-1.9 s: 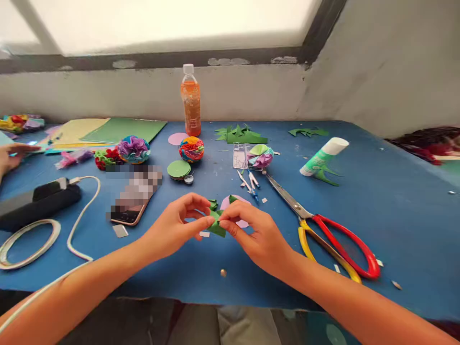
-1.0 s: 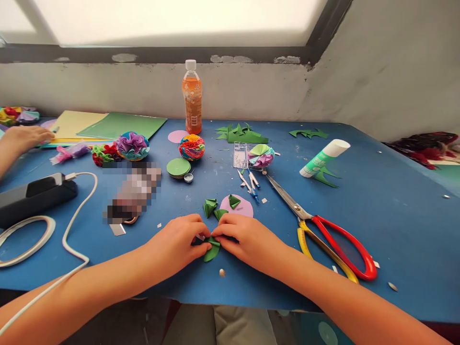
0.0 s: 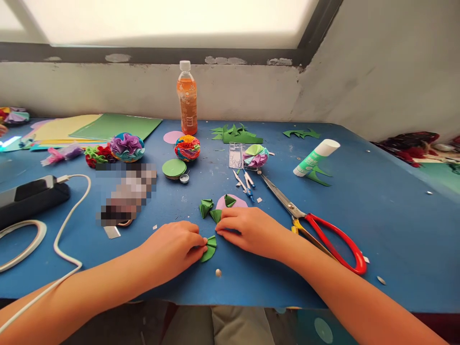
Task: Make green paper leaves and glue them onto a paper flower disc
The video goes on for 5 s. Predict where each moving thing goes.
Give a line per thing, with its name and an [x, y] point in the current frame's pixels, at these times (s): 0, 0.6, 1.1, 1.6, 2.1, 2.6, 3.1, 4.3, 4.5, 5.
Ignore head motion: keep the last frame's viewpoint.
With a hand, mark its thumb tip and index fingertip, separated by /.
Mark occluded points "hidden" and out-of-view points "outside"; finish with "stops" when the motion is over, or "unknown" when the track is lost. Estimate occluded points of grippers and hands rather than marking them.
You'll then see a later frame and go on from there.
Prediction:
folded green paper leaf: [208, 248] [211, 228] [211, 230] [213, 226] [215, 221] [215, 221] [216, 225] [214, 229] [212, 233] [213, 227]
left hand: [204, 244]/[200, 252] [206, 227]/[207, 230] [207, 230]/[212, 232] [208, 232]/[212, 238] [208, 225]/[216, 222] [210, 228]/[221, 222] [208, 226]/[216, 225] [208, 230]/[214, 230] [207, 232]/[206, 235] [213, 227]/[201, 219]
right hand: [221, 233]/[218, 236] [214, 227]/[211, 226] [214, 230]/[208, 234] [216, 230]/[210, 237] [224, 217]/[216, 218] [226, 215]/[218, 216] [227, 219]/[218, 222] [221, 226]/[214, 229] [217, 229]/[212, 235] [238, 219]/[232, 232]

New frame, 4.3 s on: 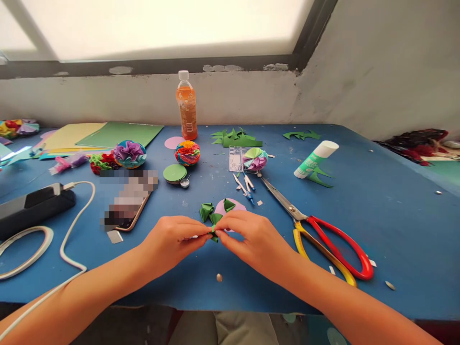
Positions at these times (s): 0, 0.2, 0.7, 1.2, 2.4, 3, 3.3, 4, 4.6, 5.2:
folded green paper leaf: [214, 233] [212, 237] [213, 231] [210, 225] [204, 261] [205, 259] [204, 258] [209, 230] [209, 224] [213, 221]
left hand: [208, 234]/[214, 234] [207, 236]/[207, 239] [212, 230]/[201, 223] [212, 216]/[202, 220] [204, 247]/[203, 255] [195, 254]/[193, 263] [199, 254]/[195, 263] [205, 230]/[207, 231] [206, 222]/[208, 224] [205, 226]/[215, 225]
right hand: [221, 230]/[214, 233] [217, 233]/[212, 239] [237, 222]/[230, 236] [223, 235]/[208, 238] [213, 249]/[212, 252] [222, 256]/[221, 258] [213, 250]/[213, 250] [213, 231]/[209, 232] [214, 228]/[214, 229] [219, 223]/[214, 226]

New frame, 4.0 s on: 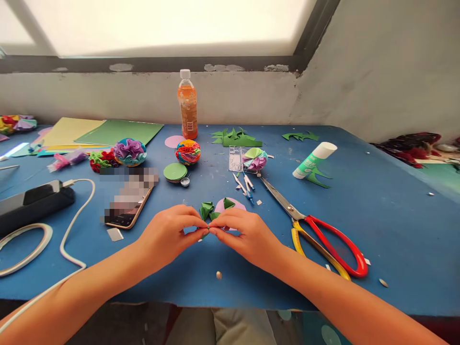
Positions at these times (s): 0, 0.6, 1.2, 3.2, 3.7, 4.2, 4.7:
folded green paper leaf: [208, 228] [209, 223] [213, 220] hidden [200, 223] stops
left hand: [205, 228]/[207, 230] [206, 220]/[208, 222] [205, 224]/[215, 224] [236, 227]/[238, 208] [200, 186]/[201, 180] [183, 171]/[174, 154] [180, 185]/[183, 173]
right hand: [213, 229]/[209, 230] [214, 227]/[214, 227] [219, 221]/[214, 224] unknown

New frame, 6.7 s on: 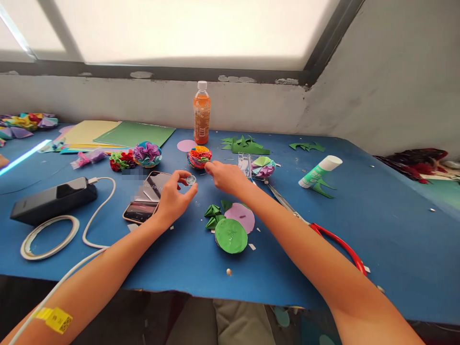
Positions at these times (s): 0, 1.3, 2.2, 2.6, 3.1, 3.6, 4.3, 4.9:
small round glue cap: [190, 180] [219, 212] [222, 217] [221, 217] [218, 212] [221, 225] [226, 239] [223, 225]
thin glue applicator stick: [204, 169] [226, 209] [228, 211] [230, 221] [232, 234] [231, 234] [236, 234] [237, 230]
left hand: [195, 184]/[191, 177] [223, 220]/[224, 208] [225, 221]/[230, 218] [226, 224]/[228, 225] [219, 218]/[222, 206] [218, 232]/[227, 221] [222, 241]/[228, 232] [224, 230]/[226, 224]
right hand: [214, 176]/[206, 174] [237, 210]/[227, 208] [239, 216]/[227, 213] [238, 215]/[229, 216] [241, 225]/[233, 233] [236, 232]/[231, 231] [238, 233]/[232, 229] [241, 229]/[239, 229]

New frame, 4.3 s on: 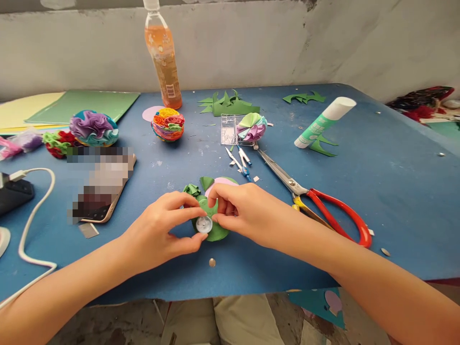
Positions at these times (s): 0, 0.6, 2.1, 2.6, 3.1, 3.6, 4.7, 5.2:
small round glue cap: [204, 224] [199, 208] [202, 216] [200, 214] [200, 213] [197, 203] [201, 211] [201, 213]
thin glue applicator stick: [212, 219] [213, 216] hidden hidden hidden [213, 206] [214, 217] [214, 215]
left hand: [200, 228]/[207, 215] [199, 214]/[204, 205] [200, 221]/[207, 210] [198, 220]/[205, 211] [199, 219]/[205, 210] [199, 208]/[204, 200] [197, 215]/[206, 202] [198, 217]/[206, 205]
right hand: [220, 214]/[212, 211] [224, 209]/[220, 209] [216, 209]/[218, 225] [209, 215]/[220, 228] [210, 214]/[223, 227] [229, 198]/[241, 207] [230, 212]/[231, 216] [228, 210]/[234, 212]

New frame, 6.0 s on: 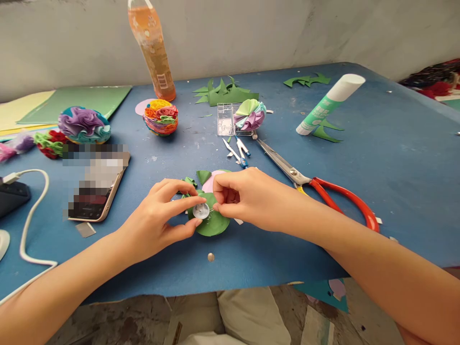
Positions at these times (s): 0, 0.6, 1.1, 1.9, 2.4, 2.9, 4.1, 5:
small round glue cap: [201, 211] [200, 207] [202, 211] [192, 190] [172, 177] stops
thin glue applicator stick: [211, 211] [215, 209] [218, 210] [211, 209] [210, 210] [202, 208] [201, 208] [225, 180]
left hand: [196, 215]/[207, 202] [195, 212]/[206, 199] [196, 216]/[206, 203] [190, 194]/[196, 185] [174, 184]/[180, 170] [191, 210]/[197, 208] [186, 204]/[192, 208] [166, 165]/[165, 178]
right hand: [226, 205]/[225, 207] [230, 204]/[230, 205] [233, 202]/[231, 204] [228, 202]/[227, 206] [227, 201]/[230, 206] [215, 200]/[222, 214] [218, 200]/[223, 215] [227, 170]/[224, 174]

